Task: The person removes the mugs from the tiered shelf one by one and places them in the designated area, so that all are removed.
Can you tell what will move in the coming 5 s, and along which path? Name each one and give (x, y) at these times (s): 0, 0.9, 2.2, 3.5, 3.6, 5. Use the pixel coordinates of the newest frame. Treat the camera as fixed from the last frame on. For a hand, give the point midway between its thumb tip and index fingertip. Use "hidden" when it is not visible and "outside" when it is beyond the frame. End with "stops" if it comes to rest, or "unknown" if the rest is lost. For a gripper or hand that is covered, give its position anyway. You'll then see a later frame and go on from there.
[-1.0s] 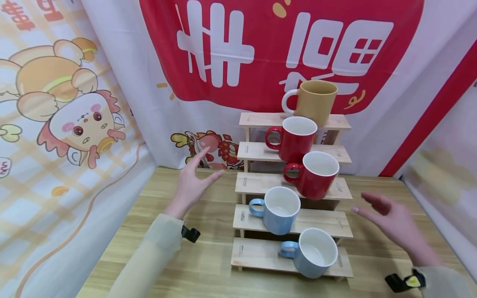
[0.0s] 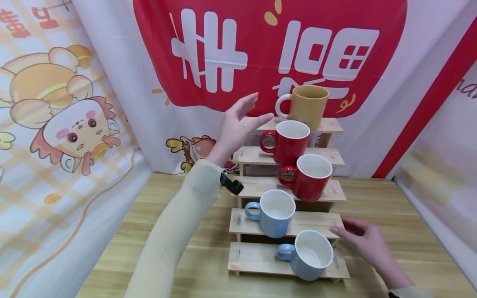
mustard yellow mug with white handle: (309, 106) (309, 106) (303, 101) (238, 107) (231, 108) (193, 156)
left hand: (259, 104) (280, 98) (280, 95) (215, 101) (207, 104) (176, 159)

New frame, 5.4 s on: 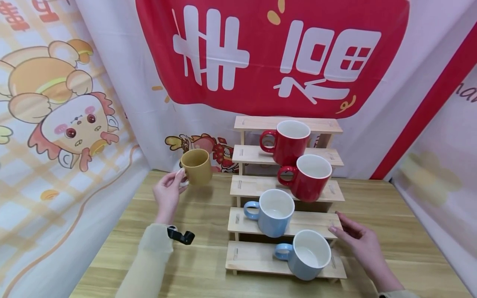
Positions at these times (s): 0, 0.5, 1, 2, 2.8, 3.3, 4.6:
mustard yellow mug with white handle: (197, 167) (201, 178) (202, 180) (205, 182) stops
left hand: (180, 170) (186, 180) (189, 182) (194, 188) (202, 155) (238, 147) (269, 131)

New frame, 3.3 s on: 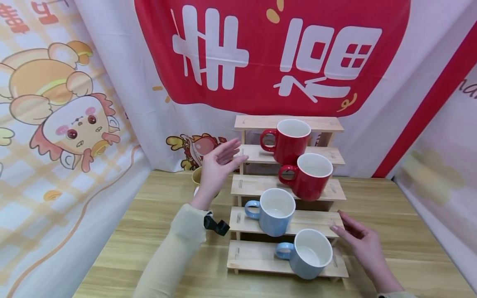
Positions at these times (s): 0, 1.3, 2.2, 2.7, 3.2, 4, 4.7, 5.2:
red mug with white inside: (291, 141) (291, 140) (287, 139) (267, 136) (241, 136) (193, 150) (167, 166) (168, 174)
left hand: (238, 147) (269, 130) (265, 132) (244, 132) (218, 134) (171, 155) (149, 172) (151, 180)

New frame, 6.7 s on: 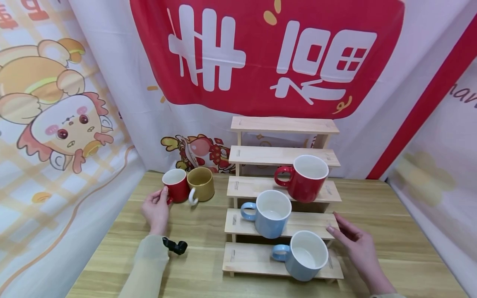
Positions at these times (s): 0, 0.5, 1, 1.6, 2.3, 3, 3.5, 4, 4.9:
red mug with white inside: (308, 178) (308, 178) (308, 178) (308, 178) (308, 178) (308, 178) (308, 178) (308, 178) (305, 166)
left hand: (162, 188) (163, 189) (158, 184) (173, 162) (239, 162) (277, 168) (286, 169) (286, 170) (279, 162)

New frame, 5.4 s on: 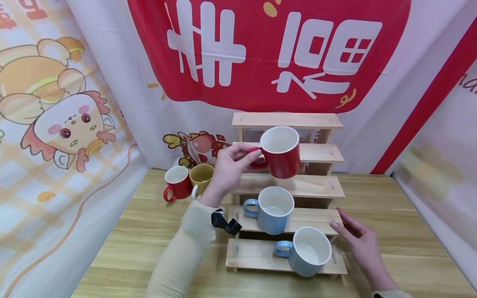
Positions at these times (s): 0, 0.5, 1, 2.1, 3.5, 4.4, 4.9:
red mug with white inside: (281, 151) (245, 144) (229, 146) (206, 149) (144, 169) (151, 180) (156, 181)
left hand: (255, 151) (221, 146) (205, 149) (184, 155) (128, 177) (140, 185) (146, 186)

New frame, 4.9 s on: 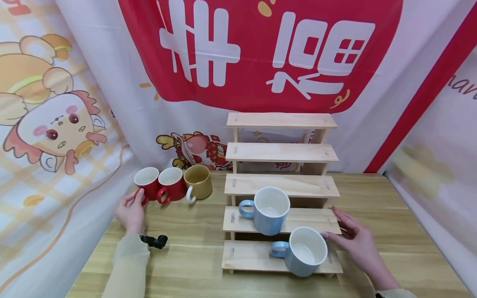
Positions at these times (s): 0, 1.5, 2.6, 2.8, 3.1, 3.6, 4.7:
light blue mug with white inside: (271, 211) (271, 211) (271, 211) (271, 211) (271, 210) (271, 210) (256, 210)
left hand: (139, 188) (203, 173) (243, 203) (249, 205) (249, 201) (249, 200) (231, 204)

